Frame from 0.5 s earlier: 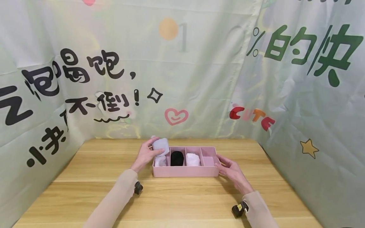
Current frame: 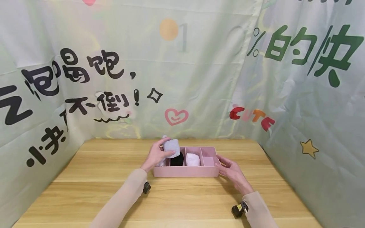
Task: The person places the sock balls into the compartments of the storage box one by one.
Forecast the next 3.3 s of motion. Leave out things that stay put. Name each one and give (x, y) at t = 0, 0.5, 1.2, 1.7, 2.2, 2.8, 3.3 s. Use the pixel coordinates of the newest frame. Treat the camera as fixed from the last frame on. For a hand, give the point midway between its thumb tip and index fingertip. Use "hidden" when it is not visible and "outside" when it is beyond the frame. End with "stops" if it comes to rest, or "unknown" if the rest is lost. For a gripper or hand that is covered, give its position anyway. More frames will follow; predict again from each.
light blue-gray sock ball: (172, 148) (180, 150) (192, 152) (201, 151) (208, 153) (211, 157) (209, 160)
left hand: (176, 146) (183, 147) (196, 148) (203, 149) (209, 150) (213, 156) (212, 156)

